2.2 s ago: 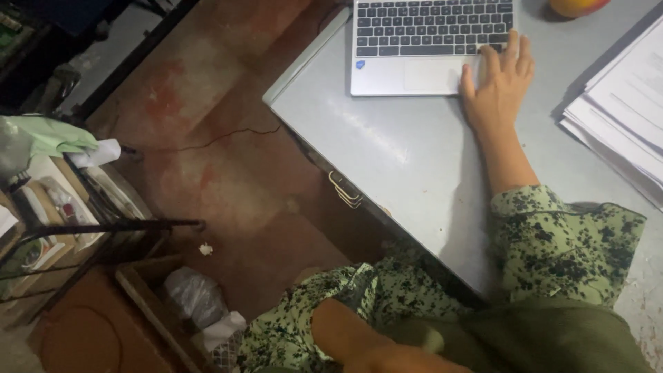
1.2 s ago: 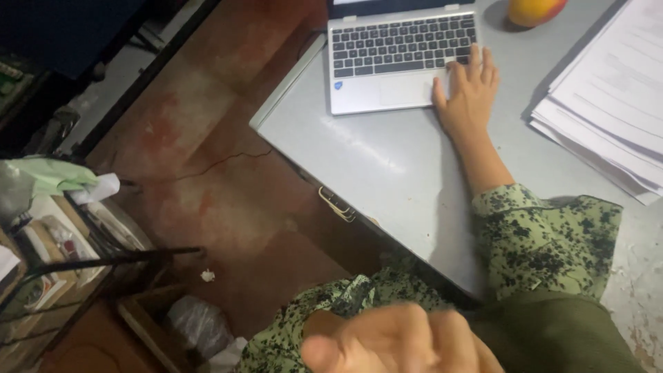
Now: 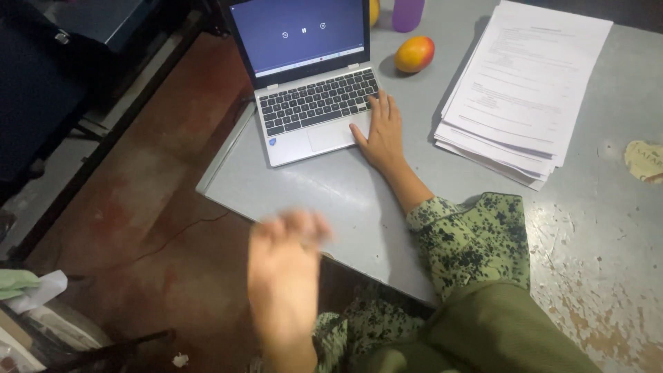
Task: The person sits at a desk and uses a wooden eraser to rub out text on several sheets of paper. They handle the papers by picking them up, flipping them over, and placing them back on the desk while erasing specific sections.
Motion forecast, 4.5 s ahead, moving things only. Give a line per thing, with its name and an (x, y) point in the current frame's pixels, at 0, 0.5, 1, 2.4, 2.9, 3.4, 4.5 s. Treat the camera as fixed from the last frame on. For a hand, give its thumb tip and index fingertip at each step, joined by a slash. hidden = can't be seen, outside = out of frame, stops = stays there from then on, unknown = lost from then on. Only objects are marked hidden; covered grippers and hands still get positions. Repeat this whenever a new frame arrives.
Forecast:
folded printed paper sheet: (526, 79) (526, 79) (526, 79) (509, 80) (643, 201) (573, 344) (567, 334)
left hand: (274, 271)/(284, 236) (314, 176)/(269, 162) (318, 175)/(270, 163) (319, 167)/(275, 158) (341, 161)/(341, 153) (434, 275)/(420, 238) (436, 272)/(426, 249)
right hand: (351, 124)/(369, 98) (361, 140)/(398, 92) (418, 124)/(428, 106) (522, 123)/(544, 122) (600, 293)/(609, 271) (545, 357)/(542, 346) (576, 322)/(620, 310)

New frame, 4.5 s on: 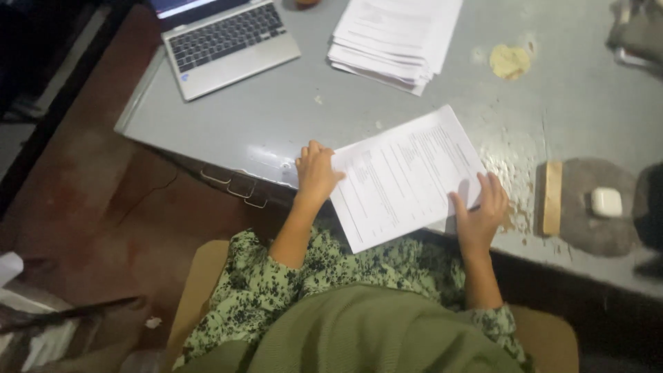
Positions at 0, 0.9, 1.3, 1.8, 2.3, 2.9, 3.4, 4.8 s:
folded printed paper sheet: (407, 178) (411, 143) (451, 184) (447, 187) (447, 188) (441, 188) (425, 201) (455, 196)
wooden eraser block: (552, 198) (568, 173) (592, 148) stops
left hand: (344, 178)/(333, 159) (391, 204)/(412, 180) (477, 315)/(504, 293) (420, 216)/(431, 192) (384, 190)/(383, 161) (357, 180)/(337, 148) (314, 192)/(300, 177) (369, 225)/(370, 225)
right hand: (450, 196)/(478, 177) (545, 197)/(554, 180) (596, 214)/(537, 223) (538, 232)/(545, 222) (536, 231)/(541, 218) (535, 225)/(544, 227) (519, 216)/(540, 195) (491, 201)/(499, 184)

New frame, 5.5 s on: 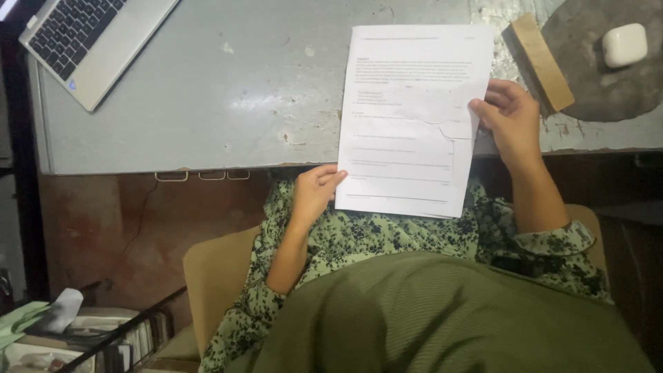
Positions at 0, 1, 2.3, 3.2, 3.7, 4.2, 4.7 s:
folded printed paper sheet: (413, 120) (409, 124) (346, 75) (355, 129) (359, 83) (351, 70) (349, 68)
left hand: (347, 174)/(342, 168) (333, 171)/(338, 164) (251, 139)/(208, 129) (290, 168)/(297, 154) (295, 145)/(278, 144) (296, 138)/(272, 132) (296, 138)/(265, 120)
right hand: (472, 102)/(482, 83) (466, 117)/(465, 107) (450, 42)/(453, 44) (427, 156)/(413, 139) (437, 128)/(450, 132) (416, 122)/(439, 102) (418, 119)/(442, 90)

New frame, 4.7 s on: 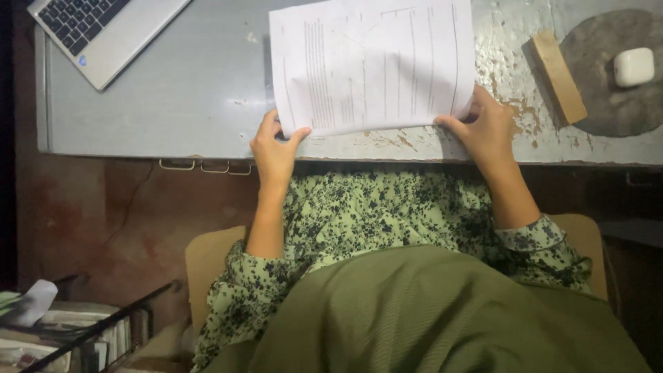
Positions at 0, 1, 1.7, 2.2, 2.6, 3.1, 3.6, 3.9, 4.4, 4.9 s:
folded printed paper sheet: (373, 66) (373, 69) (373, 69) (373, 72) (332, 79) (311, 80) (302, 69) (297, 72) (303, 92) (309, 115)
wooden eraser block: (558, 78) (558, 78) (558, 78) (558, 78) (545, 60) (402, 92) (322, 95) (476, 41) (505, 67) (505, 67)
left hand: (314, 131)/(284, 111) (374, 166)/(376, 130) (375, 165)/(380, 134) (375, 165)/(379, 135) (316, 146)/(315, 138) (298, 129)/(283, 98) (287, 113)/(271, 83) (318, 131)/(320, 119) (271, 161)/(274, 163) (288, 183)/(282, 186)
right hand: (435, 121)/(461, 95) (432, 124)/(468, 72) (427, 151)/(417, 129) (459, 151)/(452, 131) (542, 75)/(562, 51) (408, 106)/(393, 79) (325, 98)/(308, 92) (473, 45)/(489, 24) (363, 118)/(357, 94) (419, 149)/(414, 153)

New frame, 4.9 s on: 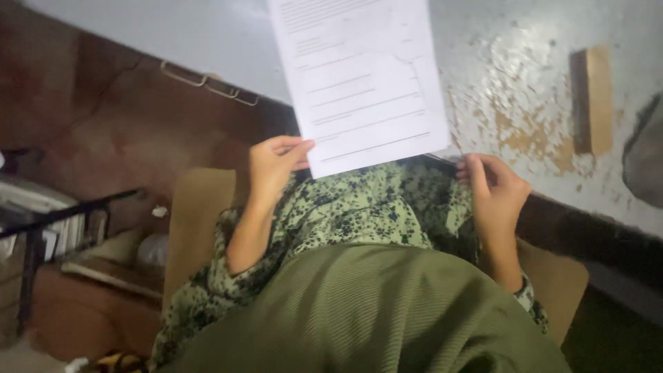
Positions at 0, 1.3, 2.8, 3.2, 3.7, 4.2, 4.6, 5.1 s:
folded printed paper sheet: (360, 73) (383, 80) (408, 77) (417, 71) (417, 22) (414, 33) (412, 45) (410, 71)
wooden eraser block: (594, 100) (594, 100) (594, 100) (594, 100) (596, 66) (434, 80) (527, 101) (569, 125)
left hand: (312, 143)/(303, 142) (328, 156)/(322, 150) (330, 155)/(328, 140) (373, 187)/(378, 186) (380, 100)/(397, 78) (375, 70)/(376, 49) (390, 118)/(400, 106) (398, 145)/(401, 135)
right hand: (470, 158)/(462, 159) (460, 171)/(457, 172) (455, 177)/(449, 177) (524, 121)/(510, 135) (572, 73)/(615, 47) (428, 89)/(421, 65) (526, 113)/(532, 81) (417, 160)/(427, 141)

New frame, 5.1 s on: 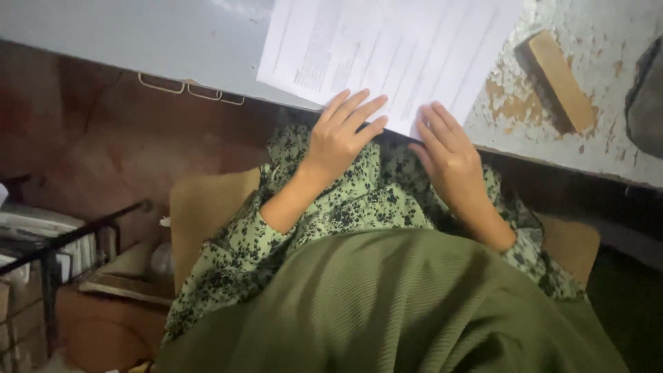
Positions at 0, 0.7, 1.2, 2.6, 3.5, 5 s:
folded printed paper sheet: (388, 50) (393, 57) (396, 58) (353, 47) (370, 40) (384, 45)
left hand: (386, 128)/(387, 118) (398, 139)/(400, 139) (398, 144)/(398, 143) (398, 126)/(400, 125) (375, 136)/(392, 116) (371, 125)/(381, 117)
right hand: (407, 142)/(414, 120) (424, 151)/(419, 143) (425, 150)/(421, 149) (535, 116)/(534, 131) (419, 130)/(426, 115) (473, 138)/(433, 128)

